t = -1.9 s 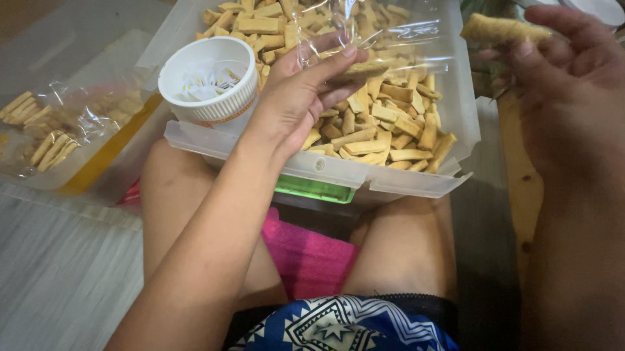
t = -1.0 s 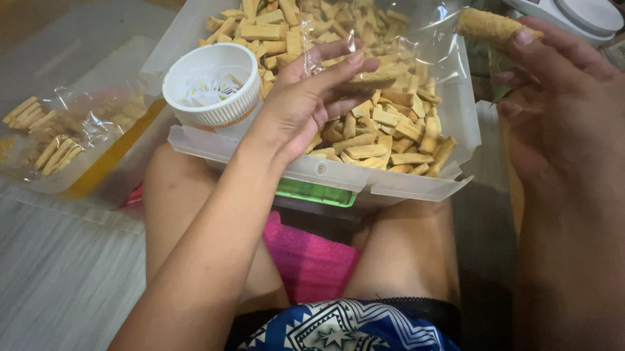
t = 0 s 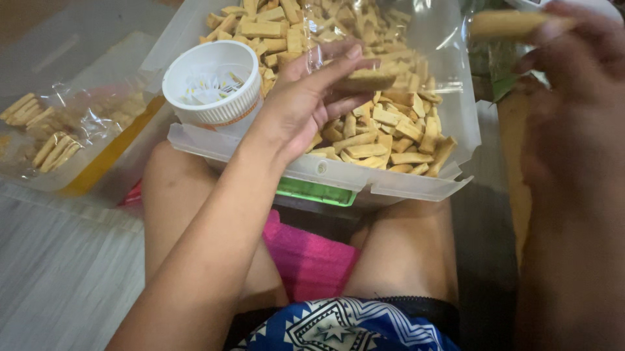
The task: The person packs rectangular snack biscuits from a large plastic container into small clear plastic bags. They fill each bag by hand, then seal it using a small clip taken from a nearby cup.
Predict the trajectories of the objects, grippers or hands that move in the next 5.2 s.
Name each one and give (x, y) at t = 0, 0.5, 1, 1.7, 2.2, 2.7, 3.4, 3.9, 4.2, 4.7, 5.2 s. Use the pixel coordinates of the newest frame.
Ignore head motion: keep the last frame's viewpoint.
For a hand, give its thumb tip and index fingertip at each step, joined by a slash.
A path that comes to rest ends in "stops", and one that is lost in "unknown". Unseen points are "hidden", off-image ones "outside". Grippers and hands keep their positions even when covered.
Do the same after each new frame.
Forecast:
clear plastic bag with biscuits: (383, 54) (396, 57) (394, 68) (358, 48) (362, 46) (354, 48) (389, 67) (395, 61) (402, 84) (404, 93) (374, 63)
thick golden biscuit: (510, 25) (448, 48) (389, 88) (352, 59) (356, 60) (352, 58) (375, 81) (384, 93) (372, 118) (371, 126) (350, 90)
pale rectangular biscuit: (366, 151) (366, 151) (366, 151) (366, 151) (366, 156) (476, 44) (419, 63) (412, 20) (401, 53) (383, 57) (342, 29)
left hand: (351, 57)/(358, 45) (358, 59)/(369, 49) (370, 77)/(379, 59) (337, 52)/(336, 37) (339, 51)/(339, 38) (336, 50)/(334, 35) (362, 71)/(365, 55) (375, 81)/(383, 56) (373, 50)/(381, 49) (377, 60)/(379, 70) (338, 26)/(342, 39)
right hand: (545, 42)/(550, 19) (466, 64)/(483, 33) (411, 106)/(405, 80) (388, 150)/(402, 134) (379, 168)/(375, 147) (483, 63)/(488, 44) (429, 91)/(445, 61) (428, 51)/(449, 30) (417, 74)/(433, 50) (398, 82)/(416, 56) (395, 121)/(393, 106)

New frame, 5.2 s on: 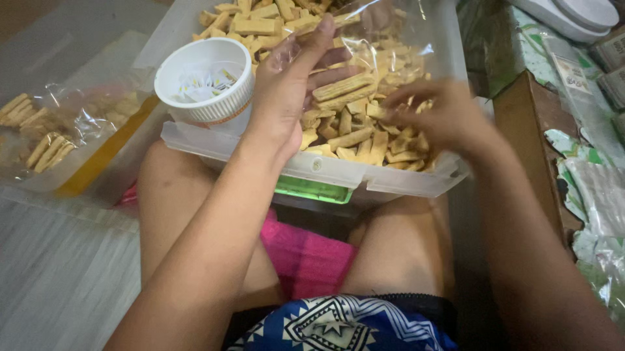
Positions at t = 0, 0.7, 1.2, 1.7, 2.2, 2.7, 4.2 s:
clear plastic bag with biscuits: (366, 59) (366, 56) (374, 79) (371, 70) (368, 67) (367, 62) (363, 63)
thick golden biscuit: (343, 86) (345, 90) (350, 108) (344, 102) (343, 99) (342, 95) (338, 95)
pale rectangular biscuit: (332, 23) (336, 27) (355, 41) (349, 34) (346, 32) (344, 25) (338, 30)
flat golden biscuit: hidden (464, 41) (358, 91) (347, 89) (345, 86) stops
flat golden biscuit: hidden hidden hidden hidden hidden (484, 40) (338, 74)
left hand: (328, 22)/(334, 35) (328, 23)/(336, 37) (343, 40)/(352, 51) (338, 35)/(347, 46) (332, 35)/(342, 44) (328, 27)/(338, 37) (329, 33)/(337, 38)
right hand: (389, 116)/(387, 101) (503, 44)/(507, 36) (392, 95)/(399, 71) (440, 70)/(442, 54) (377, 157)/(381, 132) (506, 51)/(518, 39) (383, 161)/(377, 148)

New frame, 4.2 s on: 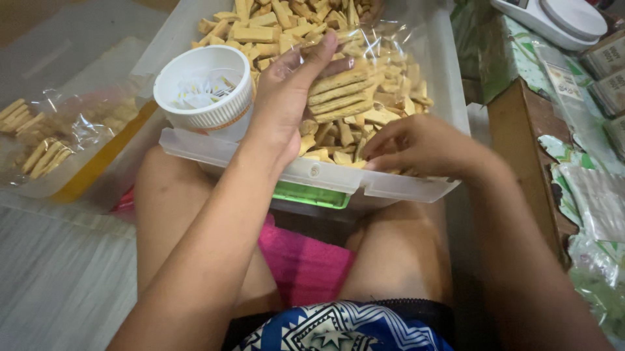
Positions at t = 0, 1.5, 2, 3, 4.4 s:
clear plastic bag with biscuits: (363, 70) (371, 86) (368, 79) (369, 72) (366, 71)
thick golden biscuit: (339, 101) (346, 114) (345, 107) stops
flat golden biscuit: (342, 92) (348, 104) (345, 97) stops
flat golden biscuit: (339, 81) (346, 95) (342, 87) stops
left hand: (331, 41)/(339, 46) (345, 52)/(354, 58) (338, 47)/(349, 50) (332, 46)/(342, 46) (329, 46)/(340, 43)
right hand: (383, 166)/(377, 153) (385, 89)/(388, 72) (418, 99)/(421, 82) (429, 96)/(433, 90) (436, 109)/(429, 97)

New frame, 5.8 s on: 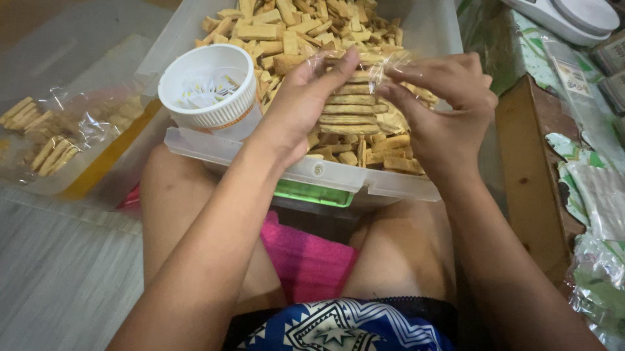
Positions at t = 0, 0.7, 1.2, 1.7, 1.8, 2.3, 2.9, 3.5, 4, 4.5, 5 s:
clear plastic bag with biscuits: (369, 90) (367, 90) (374, 86) (364, 82) (366, 81) (360, 74) (357, 66) (349, 66) stops
thick golden biscuit: (348, 120) (347, 119) (346, 117) (344, 113) (345, 113) (338, 109) (337, 105) (331, 101) stops
pale rectangular biscuit: (361, 59) (361, 55) (360, 52) (356, 49) (355, 47) (343, 43) (340, 39) (327, 34) stops
flat golden biscuit: (352, 110) (351, 109) (349, 107) (347, 102) (348, 102) (341, 99) (339, 95) (332, 90) stops
flat golden biscuit: (350, 99) (350, 100) (348, 96) (345, 92) (346, 91) (338, 88) (336, 83) (329, 80) stops
narrow golden biscuit: (352, 89) (353, 89) (351, 85) (348, 80) (349, 80) (340, 76) (336, 72) (329, 67) stops
short yellow biscuit: (391, 143) (391, 143) (391, 143) (391, 143) (388, 145) (377, 141) (378, 137) hidden hidden hidden hidden
left hand: (348, 55)/(356, 60) (349, 53)/(360, 68) (345, 50)/(355, 58) (339, 46)/(353, 57) (338, 48)/(353, 57) (328, 45)/(343, 53) (322, 41)/(335, 47) (310, 39)/(327, 44) (304, 38)/(322, 41) (301, 35)/(321, 41) (307, 32)/(329, 43)
right hand: (386, 88)/(397, 73) (379, 92)/(389, 77) (429, 73)/(431, 61) (403, 153)/(410, 142) (399, 151)/(410, 142) (390, 151)/(391, 132) (390, 149)/(385, 140) (370, 151)/(356, 142) (369, 171)/(359, 156) (373, 129)/(371, 104) (346, 153)/(338, 135)

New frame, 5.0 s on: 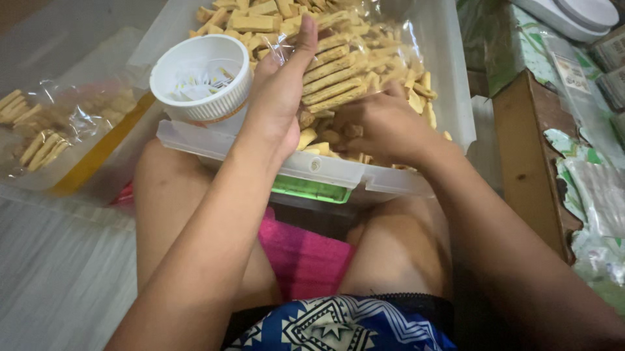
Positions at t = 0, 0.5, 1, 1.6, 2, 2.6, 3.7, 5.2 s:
clear plastic bag with biscuits: (352, 55) (353, 60) (363, 74) (368, 86) (367, 82) (367, 102) (368, 97) (384, 82)
thick golden biscuit: (332, 91) (333, 95) (340, 106) (340, 115) (336, 114) (335, 127) (338, 126) (348, 112)
pale rectangular biscuit: (328, 20) (333, 26) (350, 39) (362, 45) (350, 43) (344, 57) (345, 56) hidden
flat golden biscuit: (333, 80) (335, 83) (344, 94) (344, 104) (341, 102) (340, 116) (344, 115) (352, 100)
flat golden biscuit: (329, 68) (330, 72) (342, 83) (344, 93) (341, 91) (342, 105) (344, 104) (353, 90)
narrow golden biscuit: (330, 56) (330, 60) (343, 71) (347, 82) (341, 79) (340, 93) (343, 92) (358, 78)
long golden biscuit: hidden (448, 30) (412, 59) (392, 61) (384, 57) (375, 71) (379, 74) (366, 39)
left hand: (310, 20)/(332, 33) (313, 26)/(334, 35) (333, 36)/(352, 48) (340, 40)/(358, 52) (326, 20)/(349, 34) (313, 21)/(332, 70) (315, 21)/(332, 83) (345, 44)/(360, 49)
right hand: (348, 146)/(340, 128) (466, 38)/(458, 27) (420, 64)/(406, 44) (401, 67)/(397, 55) (405, 72)/(429, 46) (399, 91)/(415, 68) (426, 99)/(430, 89) (338, 9)/(343, 4)

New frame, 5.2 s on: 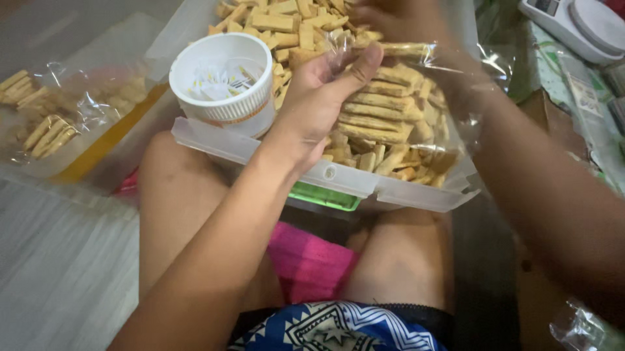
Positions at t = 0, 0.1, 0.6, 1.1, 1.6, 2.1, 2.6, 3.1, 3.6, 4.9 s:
clear plastic bag with biscuits: (410, 96) (410, 89) (404, 79) (412, 85) (401, 75) (414, 81) (418, 68) (411, 73) (406, 70) (401, 84)
thick golden biscuit: (369, 123) (367, 118) (368, 111) (373, 115) (362, 107) (379, 110) (375, 103) (375, 106) (371, 106) (371, 112)
flat golden biscuit: (374, 111) (372, 106) (374, 99) (381, 104) (367, 94) (384, 98) (381, 91) (380, 94) (376, 93) (376, 100)
flat golden biscuit: (377, 100) (373, 96) (374, 87) (383, 93) (369, 82) (387, 85) (382, 78) (379, 82) (375, 80) (377, 89)
narrow golden biscuit: (383, 89) (380, 84) (378, 76) (388, 80) (374, 69) (392, 73) (386, 65) (385, 69) (381, 67) (383, 77)
long golden biscuit: (395, 50) (393, 44) (392, 37) (400, 41) (380, 26) (401, 31) (394, 22) (393, 27) (390, 23) (395, 38)
long flat biscuit: hidden hidden hidden hidden hidden hidden hidden hidden (349, 7) (504, 75)
left hand: (375, 54)/(386, 58) (368, 49)/(378, 55) (365, 41)/(379, 50) (375, 46)/(385, 48) (354, 33)/(371, 40) (374, 37)/(388, 43) (368, 29)/(385, 37) (364, 30)/(379, 43) (358, 32)/(375, 40) (370, 40)/(384, 54)
right hand: (362, 14)/(367, 9) (332, 30)/(333, 28) (426, 24)/(424, 23) (400, 30)/(406, 21) (308, 22)/(303, 6) (313, 24)/outside (311, 30)/(298, 11) (304, 24)/(309, 19) (361, 19)/(359, 10) (523, 86)/(534, 66)

